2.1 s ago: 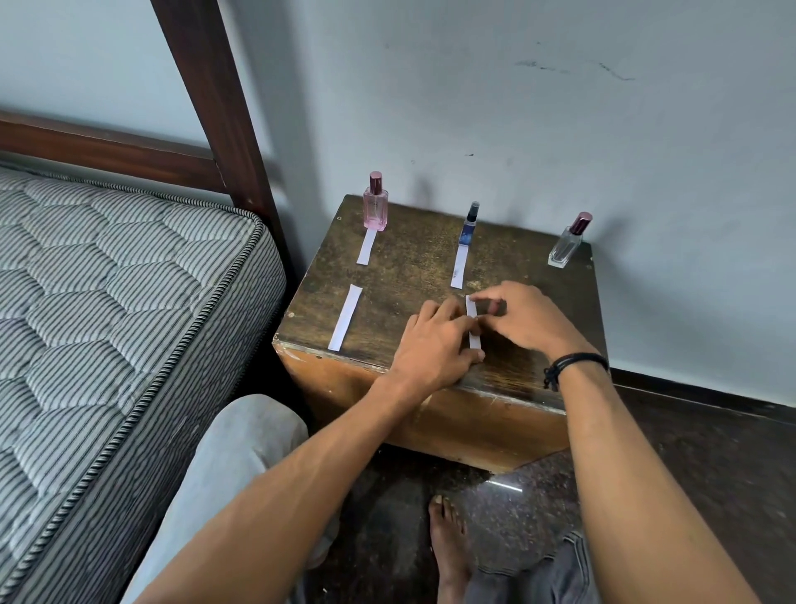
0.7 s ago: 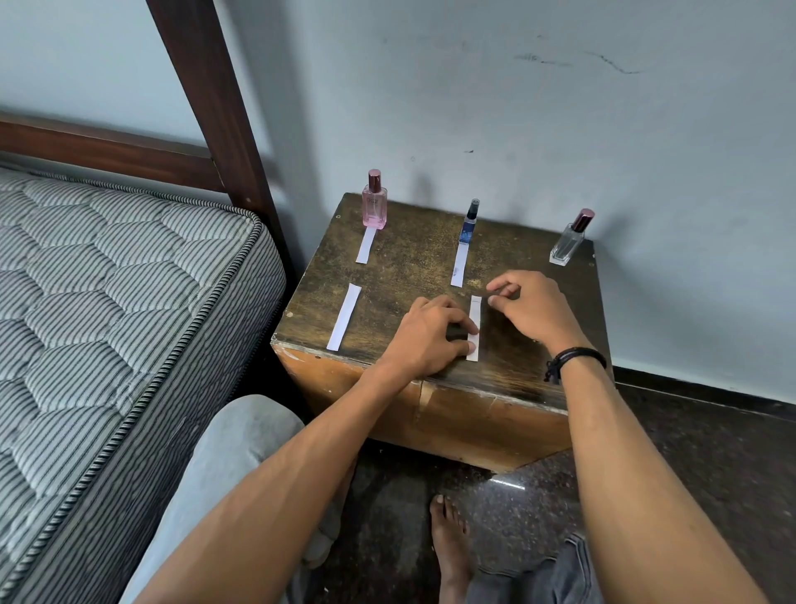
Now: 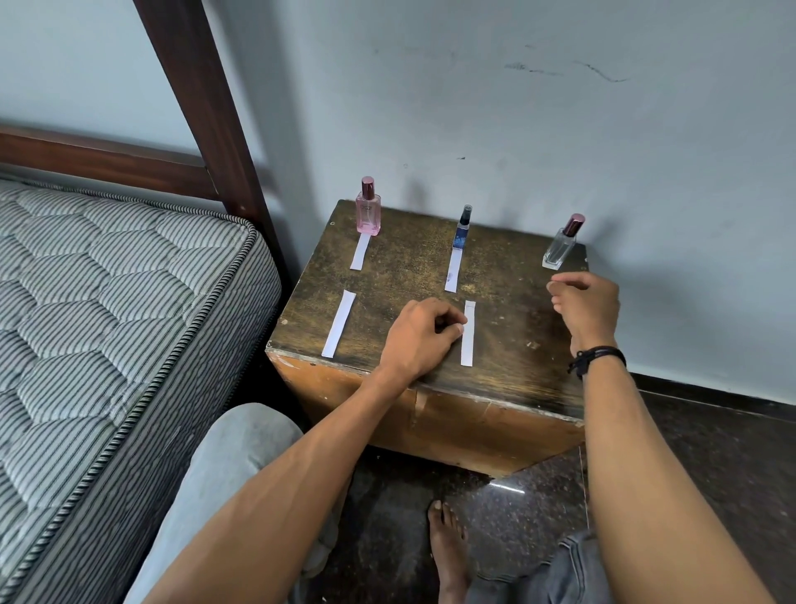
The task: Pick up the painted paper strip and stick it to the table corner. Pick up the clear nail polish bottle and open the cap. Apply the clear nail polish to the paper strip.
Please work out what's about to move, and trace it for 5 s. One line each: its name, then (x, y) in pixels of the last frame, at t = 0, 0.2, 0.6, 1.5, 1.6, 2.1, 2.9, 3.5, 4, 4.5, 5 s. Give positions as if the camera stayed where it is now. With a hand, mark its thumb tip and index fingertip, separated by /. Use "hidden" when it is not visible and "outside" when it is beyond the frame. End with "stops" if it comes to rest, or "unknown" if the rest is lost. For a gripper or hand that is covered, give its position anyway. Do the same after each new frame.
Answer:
clear glass bottle: (558, 252) (558, 252) (561, 248) (521, 273) (515, 277) (470, 308) (489, 323) (513, 336) (497, 331) (496, 336) (490, 337)
metallic pink bottle cap: (573, 225) (573, 225) (574, 224) (535, 247) (526, 251) (466, 275) (434, 278) (431, 304) hidden hidden hidden
left hand: (462, 324)/(464, 320) (458, 320)/(464, 318) (451, 316)/(463, 315) (446, 312)/(458, 308) (447, 305)/(455, 300) (460, 276)/(461, 258) (432, 276)/(431, 265) (428, 312)/(433, 292) (470, 351)/(473, 307) (471, 356)/(470, 313) (472, 359)/(469, 315)
right hand: (551, 283)/(551, 276) (554, 276)/(572, 266) (546, 251)/(567, 242) (507, 272)/(521, 269) (501, 277)/(514, 274) (458, 318)/(466, 305) (473, 327)/(475, 271) (489, 336)/(495, 293) (484, 340)/(474, 309) (480, 338)/(467, 319) (472, 341)/(466, 320)

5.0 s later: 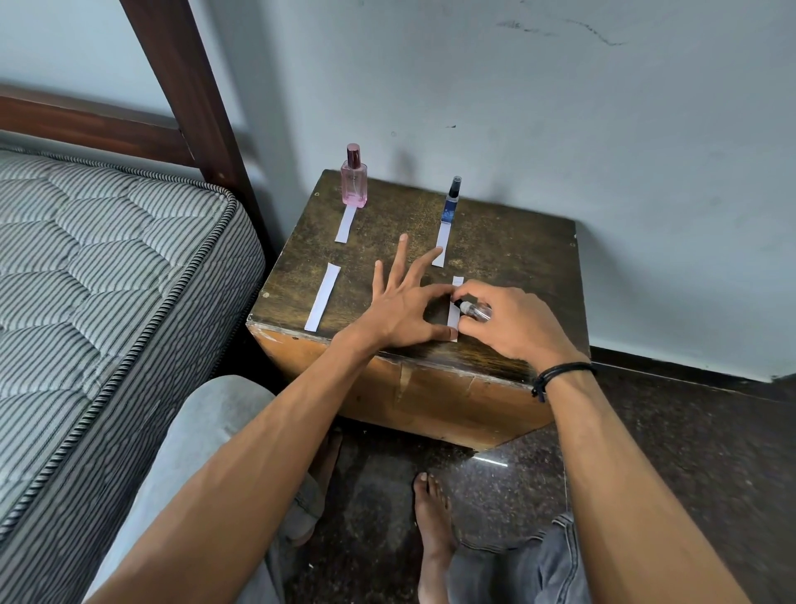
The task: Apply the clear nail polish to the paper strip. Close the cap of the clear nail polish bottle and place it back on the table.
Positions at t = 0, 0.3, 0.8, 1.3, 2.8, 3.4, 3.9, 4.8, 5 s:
clear glass bottle: (476, 311) (475, 310) (475, 309) (473, 309) (473, 305) (499, 300) (493, 292) stops
metallic pink bottle cap: hidden hidden hidden hidden hidden hidden (412, 273) (444, 260) (448, 256)
left hand: (457, 334)/(456, 290) (458, 334)/(457, 290) (458, 334)/(457, 291) (458, 334)/(457, 292) (457, 337)/(455, 288) (456, 317)/(457, 283) (415, 284)/(428, 269) (448, 274)/(455, 247) (451, 272)/(449, 234)
right hand: (458, 316)/(452, 295) (458, 313)/(453, 295) (457, 311)/(454, 294) (456, 313)/(455, 296) (459, 308)/(455, 292) (478, 286)/(480, 258) (479, 282)/(485, 260) (501, 313)/(497, 258) (509, 278)/(515, 230)

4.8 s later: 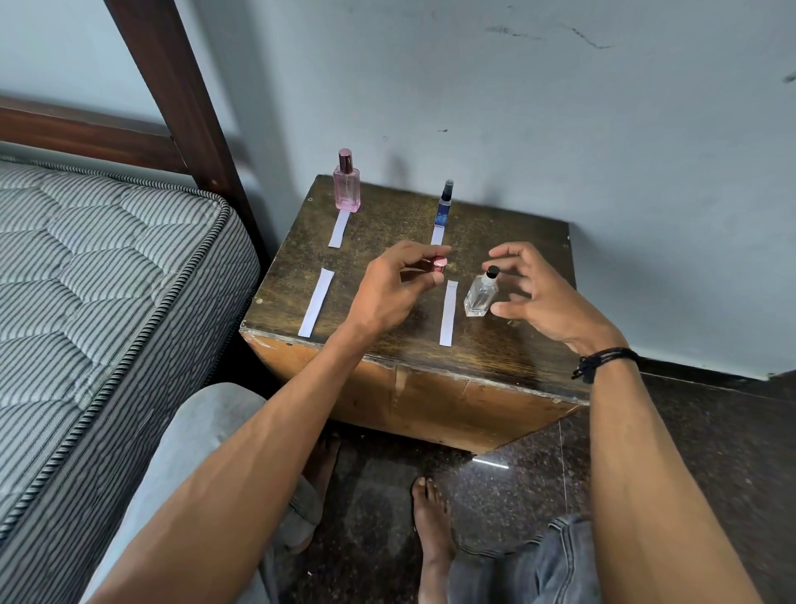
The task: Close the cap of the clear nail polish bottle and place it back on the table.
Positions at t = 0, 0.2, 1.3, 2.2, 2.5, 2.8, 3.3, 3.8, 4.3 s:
metallic pink bottle cap: (437, 264) (440, 260) (483, 256) (495, 267) (491, 273) stops
left hand: (441, 278)/(448, 251) (443, 275)/(441, 238) (471, 281)/(472, 234) (478, 296)/(476, 269) (479, 297)/(477, 270) (479, 298)/(478, 271) (479, 296)/(477, 273) stops
right hand: (495, 316)/(489, 261) (502, 281)/(506, 233) (485, 259)/(484, 246) (496, 270)/(493, 257) (491, 279)/(489, 264) (490, 280)/(489, 264) (486, 282)/(492, 268) (489, 285)/(493, 268) (474, 302)/(475, 262)

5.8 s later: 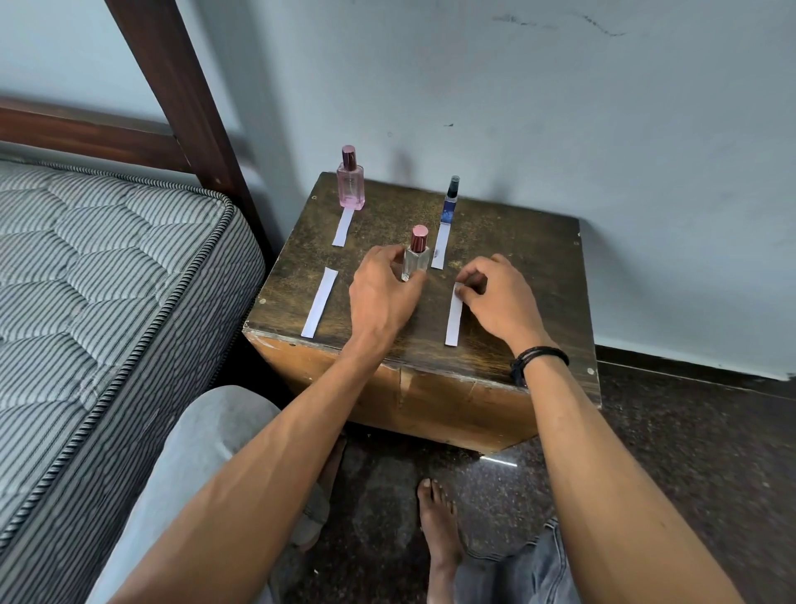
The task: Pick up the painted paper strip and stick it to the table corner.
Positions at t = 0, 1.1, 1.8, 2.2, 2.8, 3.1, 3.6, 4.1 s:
left hand: (422, 264)/(409, 251) (413, 304)/(419, 304) (459, 336)/(443, 322) (459, 338)/(444, 322) (459, 338)/(447, 323) (461, 338)/(446, 325) (460, 337)/(446, 328) (461, 355)/(454, 341)
right hand: (458, 287)/(459, 282) (455, 287)/(452, 282) (461, 275)/(462, 274) (462, 272)/(462, 271) (463, 271)/(463, 270) (465, 273)/(464, 272) (464, 272)/(464, 271) (456, 281)/(455, 280)

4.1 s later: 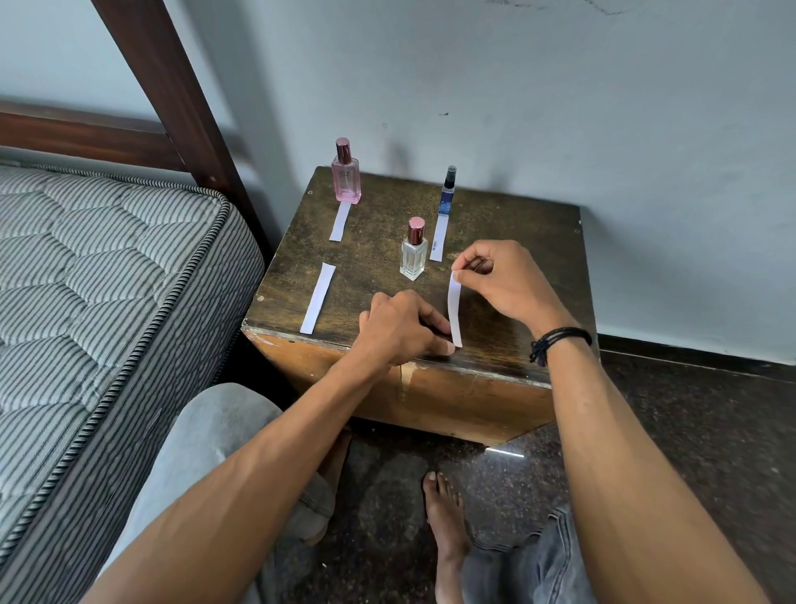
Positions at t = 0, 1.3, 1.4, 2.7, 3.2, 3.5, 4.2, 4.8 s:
white paper strip: (454, 308) (458, 312) (458, 305) (463, 280) (465, 283) (458, 284) stops
left hand: (461, 348)/(453, 334) (432, 358)/(433, 329) (427, 350)/(425, 324) (456, 289)/(456, 304) (453, 292)/(453, 304) (449, 284)/(451, 293) (446, 296)/(450, 304) (445, 307)/(443, 318)
right hand: (455, 273)/(453, 272) (469, 290)/(467, 288) (471, 285)/(468, 281) (474, 264)/(472, 257) (481, 264)/(477, 260) (470, 276)/(467, 270) (478, 270)/(474, 264) (481, 263)/(478, 257)

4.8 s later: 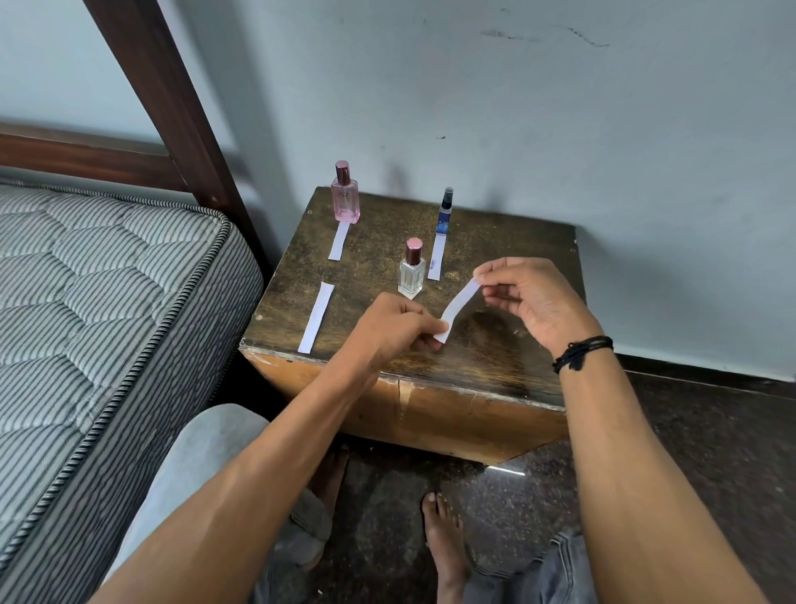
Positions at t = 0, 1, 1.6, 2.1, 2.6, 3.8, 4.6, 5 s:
white paper strip: (455, 306) (519, 318) (545, 284) (544, 276) (547, 276) stops
left hand: (442, 327)/(441, 338) (488, 304)/(496, 301) (514, 273)/(527, 263) (527, 267)/(536, 257) (526, 267)/(533, 257) (526, 269)/(535, 255) (519, 267)/(529, 251) (476, 342)/(503, 341)
right hand: (478, 283)/(475, 277) (527, 287)/(519, 281) (548, 261)/(557, 241) (543, 255)/(552, 237) (545, 253)/(550, 242) (550, 253)/(539, 247) (579, 232)/(565, 221) (475, 279)/(476, 257)

